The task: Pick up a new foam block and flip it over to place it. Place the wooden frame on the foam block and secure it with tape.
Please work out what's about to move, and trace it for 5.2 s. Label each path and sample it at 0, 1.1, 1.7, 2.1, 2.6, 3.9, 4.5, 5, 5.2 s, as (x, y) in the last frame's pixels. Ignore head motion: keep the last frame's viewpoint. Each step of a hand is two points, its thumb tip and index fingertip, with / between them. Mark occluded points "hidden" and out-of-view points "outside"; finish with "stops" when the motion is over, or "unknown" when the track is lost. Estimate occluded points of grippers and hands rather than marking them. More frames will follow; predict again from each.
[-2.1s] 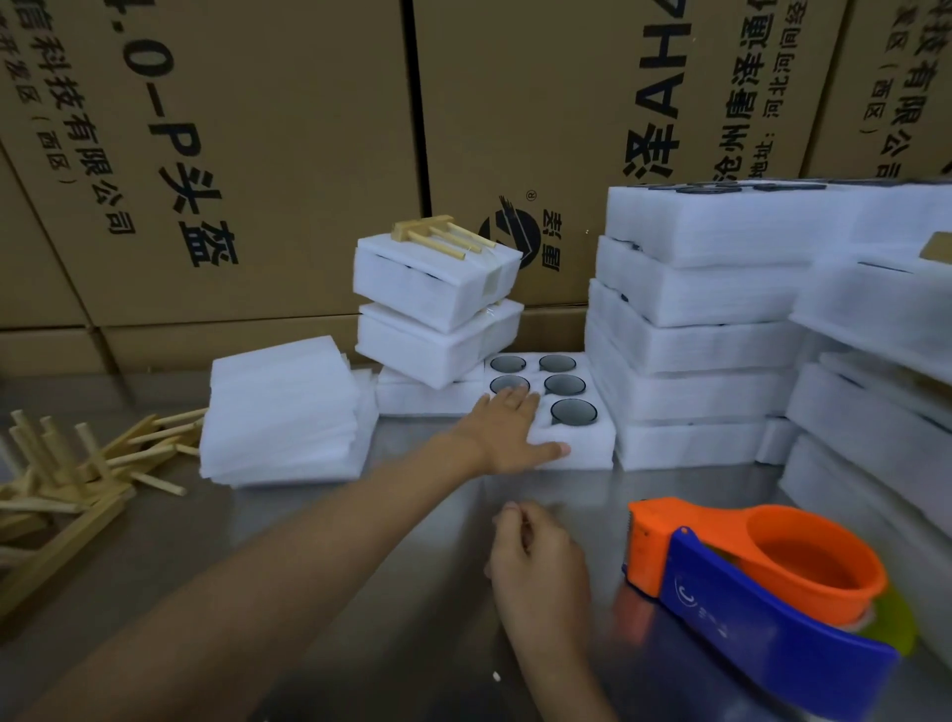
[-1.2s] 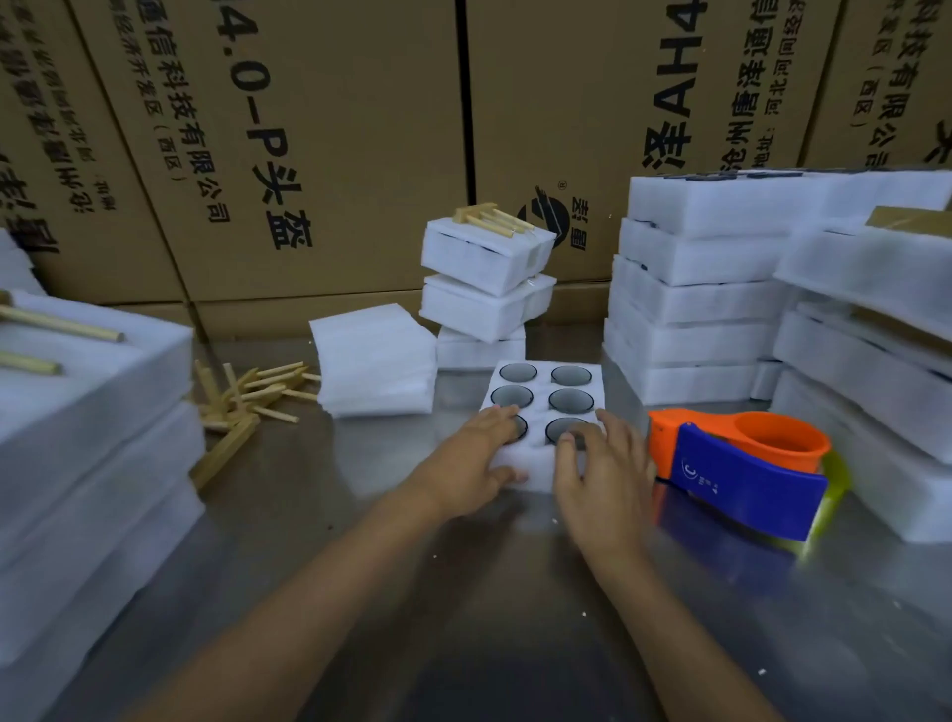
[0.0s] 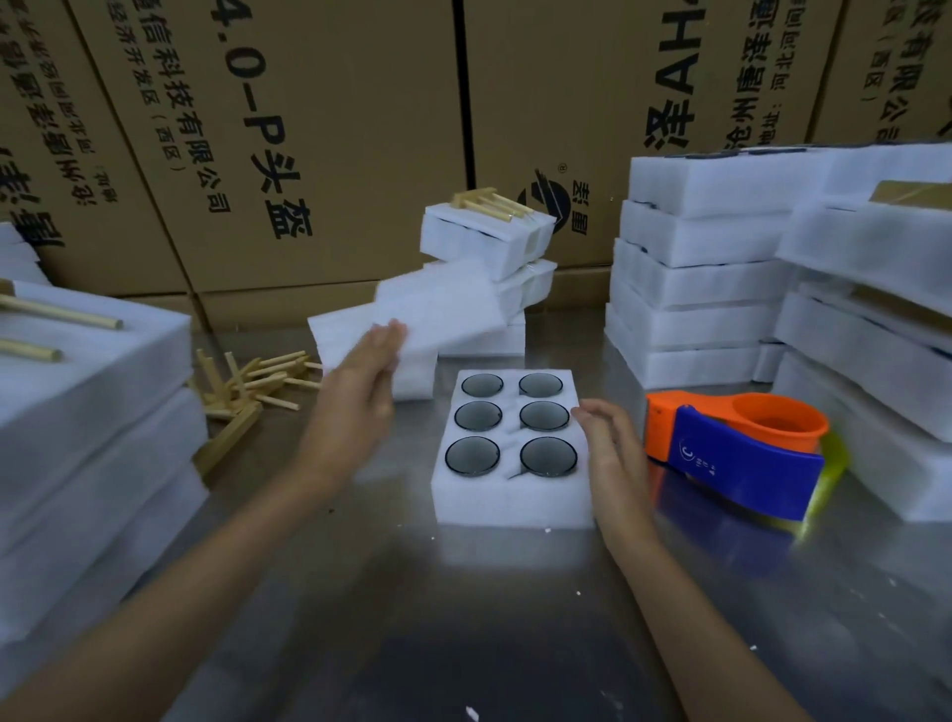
thin white foam sheet: (434, 305) (504, 419) (502, 417) (513, 425) stops
wooden frame with three pegs: hidden hidden (291, 394) (503, 350) (511, 404) (494, 404) stops
orange and blue tape dispenser: (742, 451) (742, 451) (742, 451) (742, 451) (742, 451) (717, 448) (707, 453) (724, 496) (705, 499)
left hand: (383, 369)/(401, 328) (279, 423)/(262, 427) (304, 416)/(302, 380) (455, 384)/(497, 351) (464, 405)/(494, 404) (645, 398)/(661, 428) (612, 410)/(627, 433) (644, 396)/(649, 414) (609, 408)/(620, 418)
right hand: (582, 415)/(576, 404) (530, 454)/(529, 422) (528, 448)/(528, 419) (527, 454)/(540, 421) (558, 441)/(549, 425) (770, 395)/(783, 448) (749, 394)/(742, 443) (713, 404)/(675, 439) (710, 486)/(671, 411)

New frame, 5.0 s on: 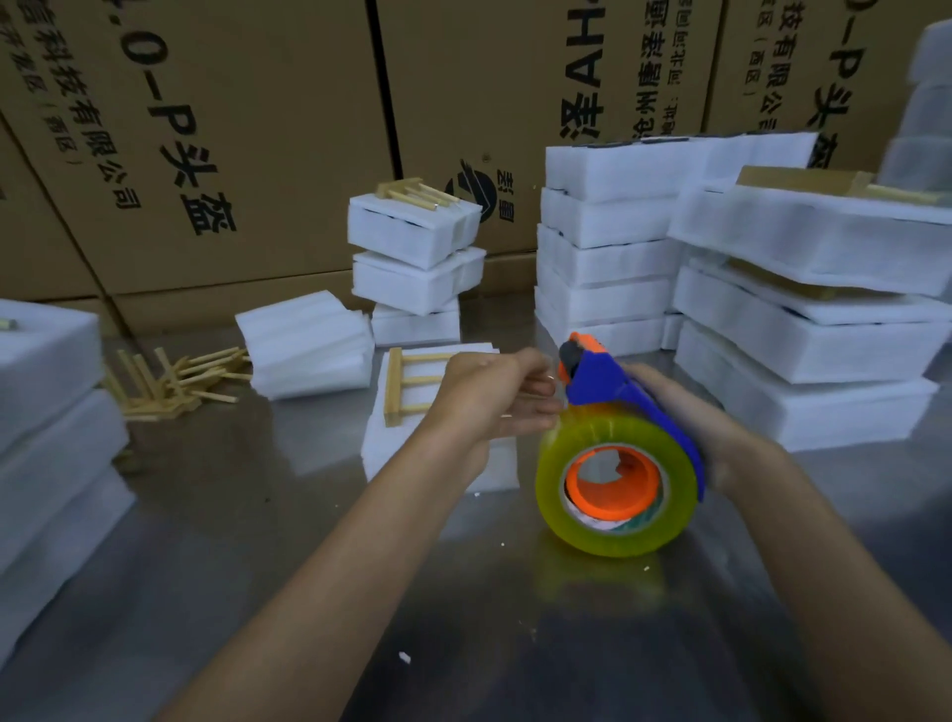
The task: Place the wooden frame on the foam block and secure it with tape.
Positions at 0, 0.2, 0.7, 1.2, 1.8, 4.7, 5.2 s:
orange and blue tape dispenser: (619, 444) (600, 448) (587, 447) (660, 458) (633, 395) (585, 375) (608, 376)
left hand: (546, 362)/(552, 378) (517, 375)/(530, 384) (487, 382)/(497, 396) (313, 355)/(321, 371) (314, 291)/(309, 307) (337, 373)/(323, 348) (474, 386)/(451, 353)
right hand: (603, 364)/(580, 400) (596, 432)/(574, 375) (590, 498)/(585, 429) (681, 514)/(643, 430) (669, 454)/(615, 375) (619, 391)/(579, 359) unknown

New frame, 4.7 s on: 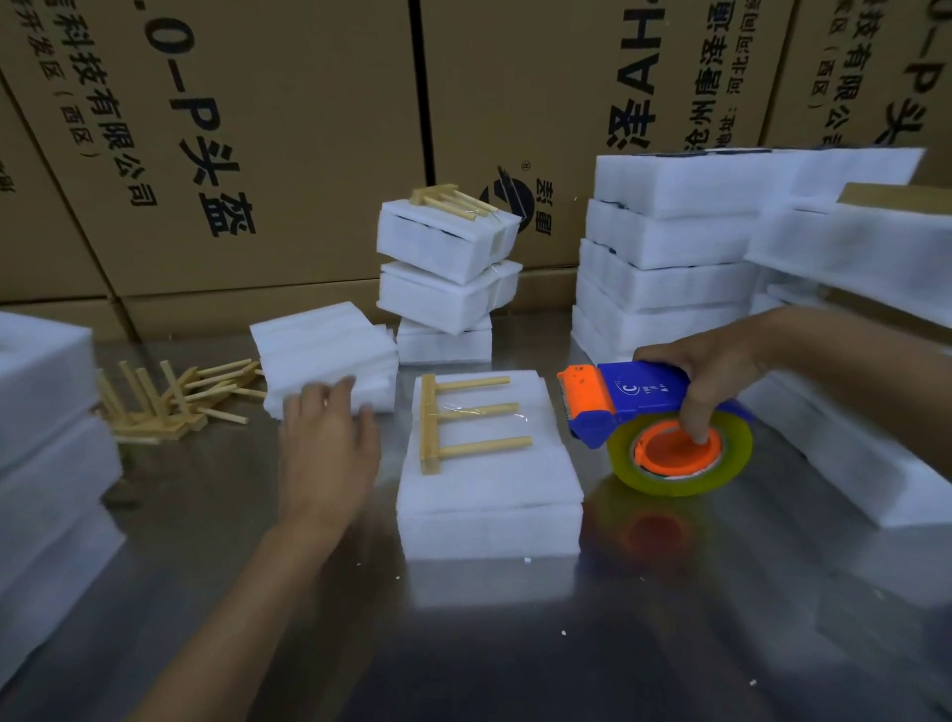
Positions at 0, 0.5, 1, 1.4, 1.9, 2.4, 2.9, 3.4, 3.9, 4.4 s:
orange and blue tape dispenser: (657, 420) (685, 423) (714, 427) (702, 434) (697, 442) (695, 446) (688, 440) (693, 452) (702, 467) (702, 467)
left hand: (366, 404)/(349, 372) (522, 425)/(493, 383) (538, 389)/(486, 372) (567, 412)/(534, 371) (577, 413)/(567, 426) (577, 404)/(571, 417) (573, 432)/(572, 437) (572, 450)/(582, 406) (437, 417)/(449, 429) (453, 432)/(434, 409)

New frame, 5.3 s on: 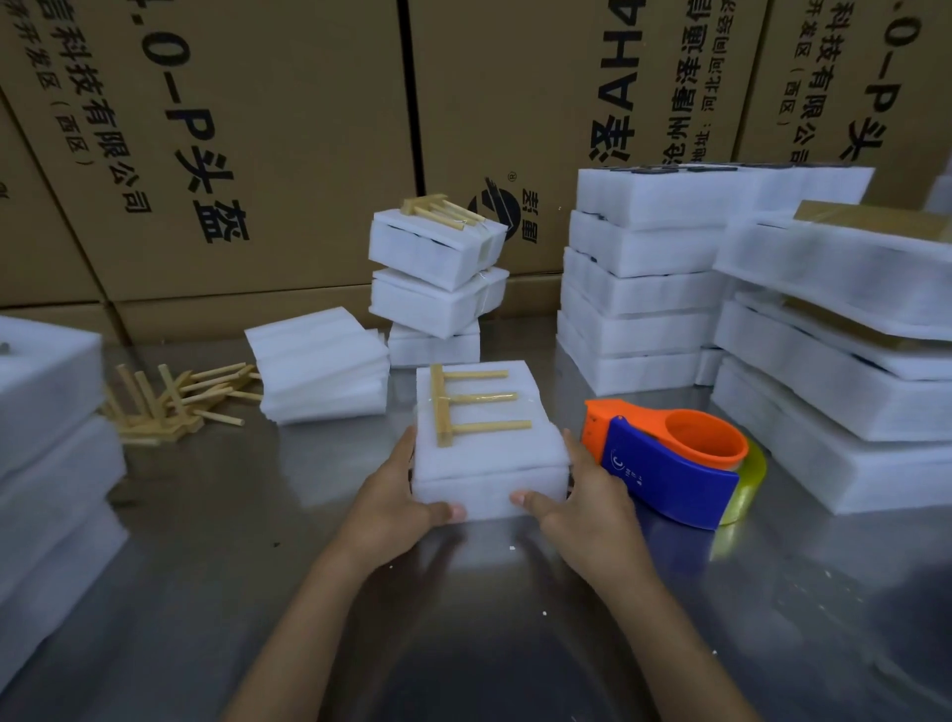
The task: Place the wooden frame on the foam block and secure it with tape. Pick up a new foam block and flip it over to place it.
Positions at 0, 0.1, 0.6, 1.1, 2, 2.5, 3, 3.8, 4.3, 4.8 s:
white foam block holding six cups: (488, 482) (493, 468) (473, 416) (468, 411) (476, 412) (482, 411) stops
thin white foam sheet: (485, 418) (490, 408) (474, 366) (472, 363) (477, 363) stops
wooden frame with three pegs: (469, 400) (475, 392) (463, 357) (460, 352) (461, 351) stops
white foam block holding six cups: (656, 197) (656, 197) (656, 197) (656, 197) (656, 197) (656, 197) (656, 197) (662, 189) (623, 137) (470, 371)
left hand: (464, 511)/(440, 421) (473, 495)/(447, 417) (457, 430)/(432, 388) (455, 425)/(433, 384) (479, 354)/(432, 342) (474, 363)/(440, 338) (480, 365)/(448, 333) (677, 213)/(659, 179) (615, 185)/(605, 150) (448, 453)/(426, 401)
right hand: (516, 490)/(547, 427) (528, 480)/(562, 414) (487, 454)/(503, 378) (473, 431)/(501, 370) (517, 401)/(537, 365) (549, 350)/(544, 353) (532, 367)/(535, 371) (697, 192)/(708, 159) (648, 176)/(660, 137) (491, 442)/(533, 409)

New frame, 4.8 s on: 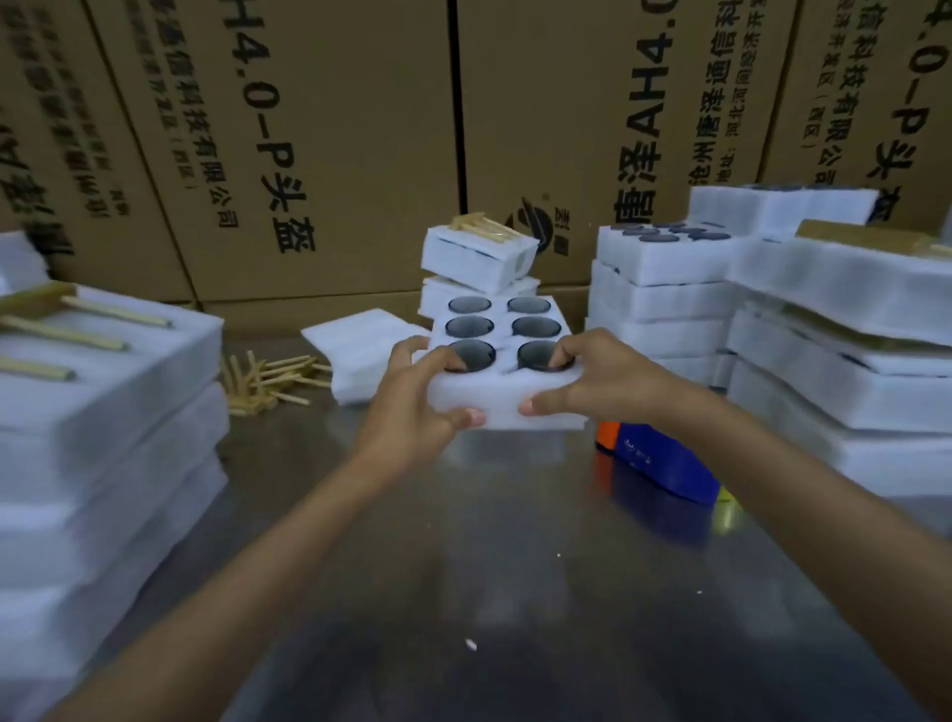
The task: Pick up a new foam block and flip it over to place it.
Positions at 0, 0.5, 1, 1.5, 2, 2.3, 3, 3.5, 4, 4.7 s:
white foam block holding six cups: (503, 354) (494, 497) (498, 550) stops
thin white foam sheet: (361, 336) (361, 336) (371, 337) (378, 314) (505, 459) (499, 468) (499, 477) stops
wooden frame with three pegs: hidden hidden hidden hidden hidden hidden (297, 378) (306, 395) (369, 363) (496, 456)
left hand: (483, 418)/(468, 375) (482, 584)/(471, 522) (384, 371)/(357, 333) (368, 346)/(366, 327) (448, 515)/(464, 461) (455, 533)/(475, 481) (298, 413)/(297, 415) (319, 413)/(327, 413) (431, 378)/(441, 383) (490, 438)/(494, 416)
right hand: (517, 409)/(552, 385) (512, 561)/(548, 534) (544, 451)/(546, 440) (547, 450)/(549, 440) (557, 454)/(550, 447) (548, 454)/(548, 422) (576, 436)/(567, 425) (571, 439)/(558, 430) (570, 441)/(559, 436) (599, 445)/(596, 435)

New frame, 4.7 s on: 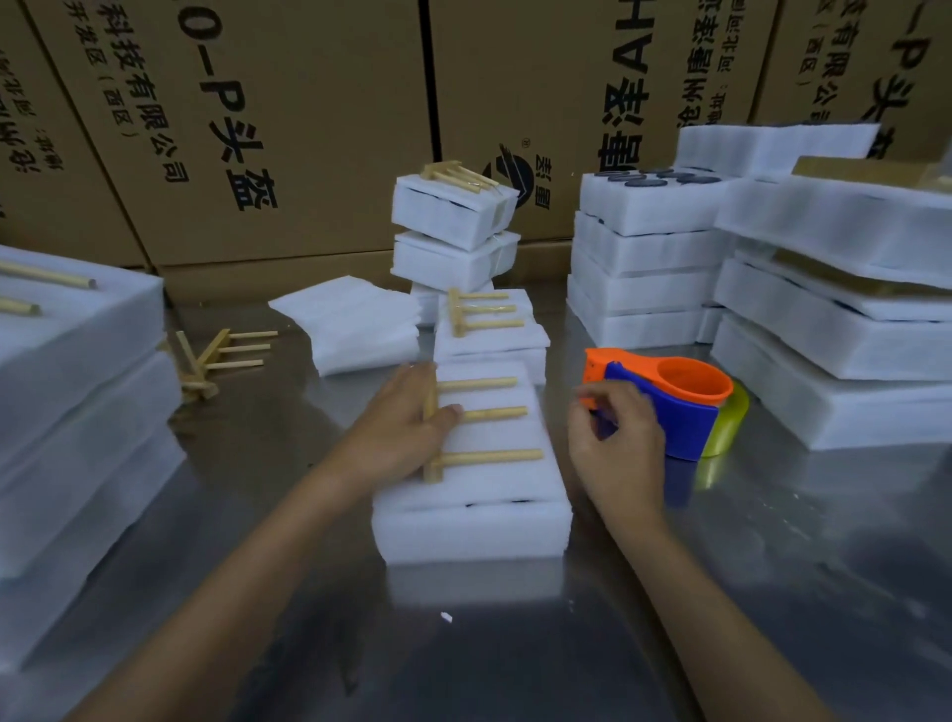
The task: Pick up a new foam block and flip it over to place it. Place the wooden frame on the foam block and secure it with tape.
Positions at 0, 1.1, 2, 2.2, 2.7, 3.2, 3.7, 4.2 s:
orange and blue tape dispenser: (666, 400) (665, 350) (642, 365) (643, 370) (676, 423) (674, 427) (654, 417) (656, 404)
left hand: (464, 400)/(468, 377) (528, 268)/(568, 297) (536, 298)/(542, 322) (534, 324)/(531, 325) (570, 347)/(568, 350) (538, 334)/(533, 343) (517, 340)/(508, 344) (356, 298)/(350, 313)
right hand: (580, 405)/(577, 394) (703, 329)/(659, 350) (687, 363)/(643, 367) (690, 361)/(648, 382) (711, 401)/(650, 419) (657, 383)/(632, 355) (679, 467)/(645, 379) (682, 446)/(649, 365)

